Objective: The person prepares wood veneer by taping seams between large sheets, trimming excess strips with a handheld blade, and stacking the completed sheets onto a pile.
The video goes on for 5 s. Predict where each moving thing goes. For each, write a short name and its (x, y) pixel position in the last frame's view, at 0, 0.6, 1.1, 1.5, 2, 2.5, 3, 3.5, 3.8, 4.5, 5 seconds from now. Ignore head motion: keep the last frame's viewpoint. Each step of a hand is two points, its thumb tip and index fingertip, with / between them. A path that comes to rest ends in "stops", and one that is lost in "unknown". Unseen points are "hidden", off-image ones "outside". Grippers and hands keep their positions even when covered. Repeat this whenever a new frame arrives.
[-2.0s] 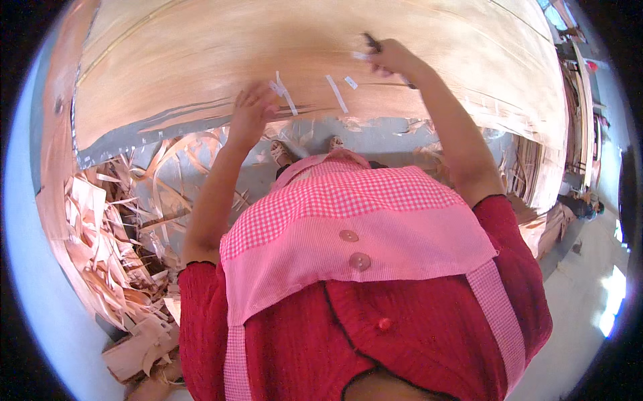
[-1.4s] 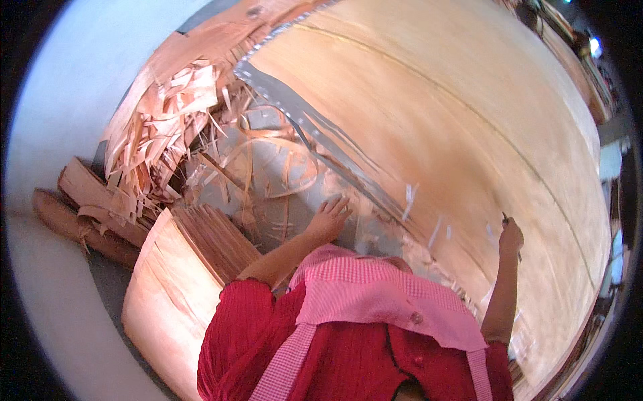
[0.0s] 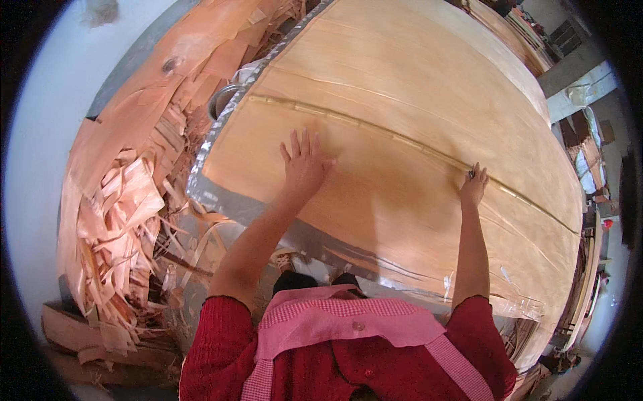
small black-handled knife: (470, 174) (476, 180) (335, 167) (297, 158) (294, 140) (171, 219) (171, 225) (163, 199) (160, 184) (163, 205) (107, 150)
wide reddish veneer piece: (85, 170) (85, 170) (85, 170) (85, 170) (85, 170) (85, 170) (85, 170) (50, 210) (59, 218) (33, 193) (34, 123)
left hand: (331, 161)/(313, 133) (339, 150)/(318, 121) (259, 240)/(257, 216) (164, 253)/(161, 239) (121, 214)/(119, 202) (117, 157)/(117, 148) (99, 158)/(100, 152) (71, 247)/(70, 244) (81, 249)/(85, 258) (41, 214)/(40, 210) unknown
right hand: (467, 174)/(473, 165) (470, 182)/(477, 179) (335, 164)/(330, 148) (293, 159)/(295, 142) (286, 140)/(294, 140) (167, 222)/(172, 216) (167, 226)/(172, 222) (175, 198)/(178, 195) (157, 181)/(160, 178) (161, 205)/(163, 201) (102, 152)/(105, 145)

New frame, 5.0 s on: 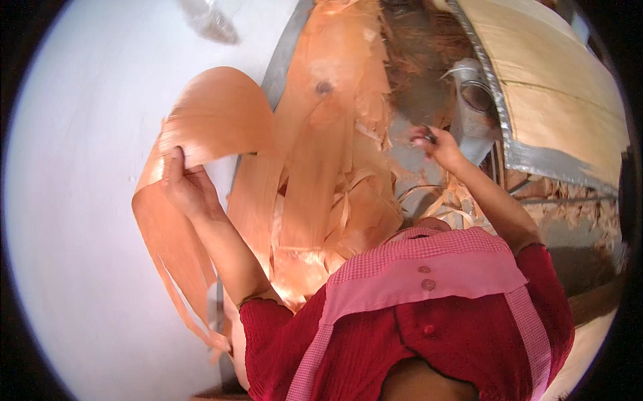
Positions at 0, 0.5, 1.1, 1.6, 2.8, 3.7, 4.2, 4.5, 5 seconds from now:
small black-handled knife: (429, 137) (379, 20) (409, 1) hidden (455, 181) (453, 137) (446, 87) (445, 61) (440, 38)
wide reddish veneer piece: (206, 118) (301, 9) (425, 68) (351, 57) (177, 293) (291, 140) (273, 152) stops
left hand: (175, 142)/(174, 127) (216, 63)/(242, 56) (323, 108)/(315, 99) (326, 56)/(326, 50) (101, 169)/(98, 151) (318, 143)/(299, 138) (313, 145)/(300, 145) (324, 104)/(315, 105) (321, 43)/(315, 42)
right hand: (418, 142)/(412, 135) (391, 22)/(373, 16) (441, 11)/(427, 7) (472, 142)/(457, 135) (457, 186)/(450, 183) (454, 137)/(450, 137) (443, 87)/(441, 89) (441, 59)/(440, 60) (437, 38)/(437, 41)

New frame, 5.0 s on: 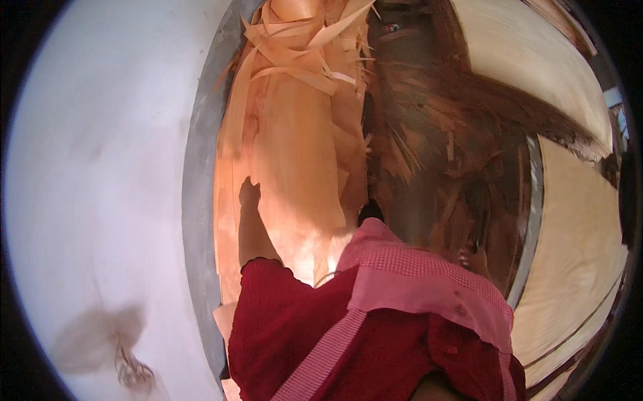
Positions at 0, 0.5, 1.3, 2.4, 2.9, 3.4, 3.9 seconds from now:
small black-handled knife: (470, 247) (465, 176) hidden (373, 397) outside outside (500, 395)
long narrow veneer strip: (231, 140) (225, 132) (311, 98) (557, 379) (498, 395) (494, 389) (486, 370)
left hand: (259, 184)/(249, 175) (235, 155)/(227, 144) (351, 102)/(360, 98) (512, 386)/(513, 382) (472, 396)/(475, 390) outside outside
right hand: (467, 246)/(464, 245) (459, 177)/(457, 178) (457, 254)/(456, 244) (373, 397)/(377, 395) outside outside (498, 395)/(499, 392)

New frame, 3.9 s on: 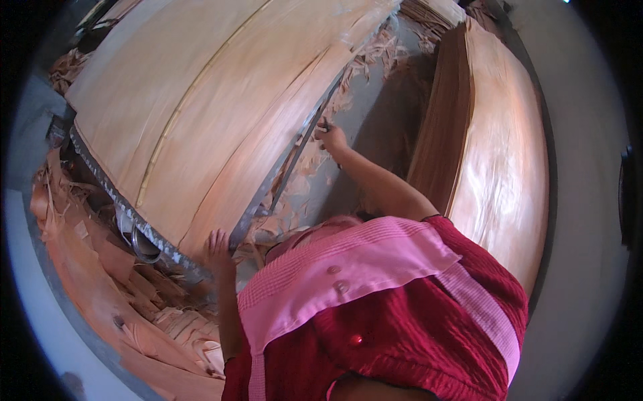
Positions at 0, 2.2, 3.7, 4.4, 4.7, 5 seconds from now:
small black-handled knife: (325, 125) (212, 209) (225, 197) (268, 134) (261, 140) (301, 94)
long narrow veneer strip: (263, 155) (259, 186) (276, 140) (271, 155) (293, 132) (302, 115)
left hand: (231, 247)/(226, 231) (214, 227)/(201, 232) (219, 225)/(199, 240) (234, 198)/(210, 199) (265, 153)/(239, 152) unknown
right hand: (316, 130)/(318, 128) (220, 203)/(204, 206) (233, 202)/(222, 200) (274, 131)/(260, 133) (276, 132)/(264, 132) (310, 91)/(295, 92)

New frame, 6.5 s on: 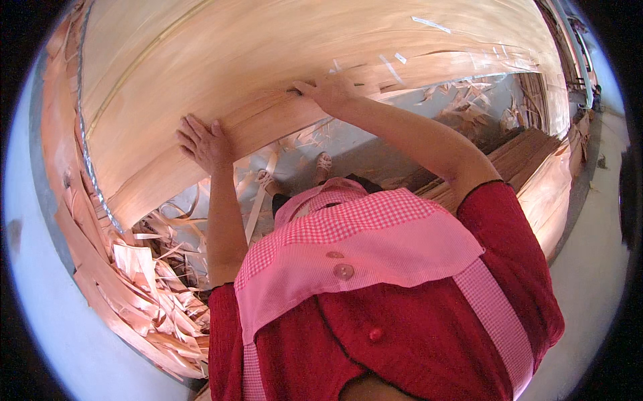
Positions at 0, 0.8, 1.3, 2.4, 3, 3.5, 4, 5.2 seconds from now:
small black-handled knife: (296, 91) (368, 68) (239, 108) (75, 117) (116, 130) (351, 54) (432, 49) (148, 174)
long narrow veneer strip: (263, 125) (276, 118) (187, 163) (171, 176) (177, 177) (205, 160) (264, 146) (150, 195)
white tape strip: (431, 24) (431, 24) (431, 24) (431, 24) (431, 24) (431, 24) (432, 33) (141, 192)
left hand: (215, 121)/(189, 117) (216, 120)/(189, 115) (214, 142)/(204, 129) (153, 196)/(143, 189) (162, 200)/(149, 193) (150, 202)/(142, 198) (140, 206)/(132, 202) (140, 199)/(132, 195)
right hand: (310, 94)/(294, 84) (367, 75)/(374, 64) (241, 117)/(243, 100) (77, 127)/(80, 121) (116, 133)/(115, 130) (343, 52)/(340, 51) (445, 37)/(444, 38) (150, 189)/(155, 184)

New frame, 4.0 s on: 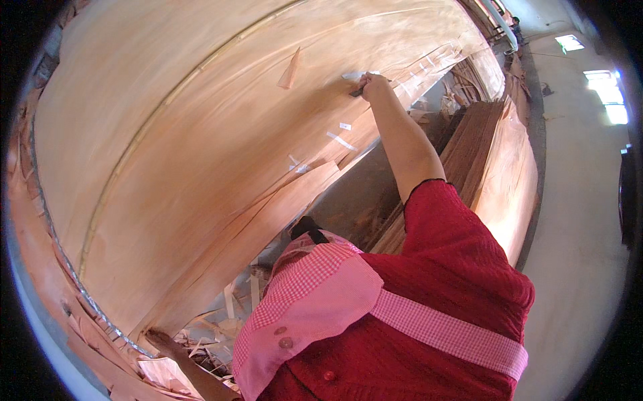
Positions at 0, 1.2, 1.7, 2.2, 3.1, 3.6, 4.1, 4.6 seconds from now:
small black-handled knife: (359, 91) (161, 307) (126, 324) (129, 318) (127, 313) (118, 286) (233, 272) (199, 250)
long narrow veneer strip: (246, 241) (191, 278) (203, 267) (203, 263) (196, 276) (222, 254) stops
white tape strip: (354, 76) (163, 325) (136, 332) (138, 326) (133, 324) (120, 298) (215, 288) (255, 252)
left hand: (156, 330)/(147, 328) (158, 327)/(149, 326) (158, 331)/(146, 336) (156, 323)/(143, 327) (147, 320)/(134, 324) (148, 328)/(141, 327) (187, 274)/(173, 263) (192, 276)/(192, 261)
right hand: (366, 74)/(366, 76) (169, 320)/(170, 313) (134, 327)/(135, 322) (138, 317)/(132, 308) (133, 313)/(130, 306) (126, 301)/(129, 293) (225, 282)/(237, 284) (195, 261)/(201, 260)

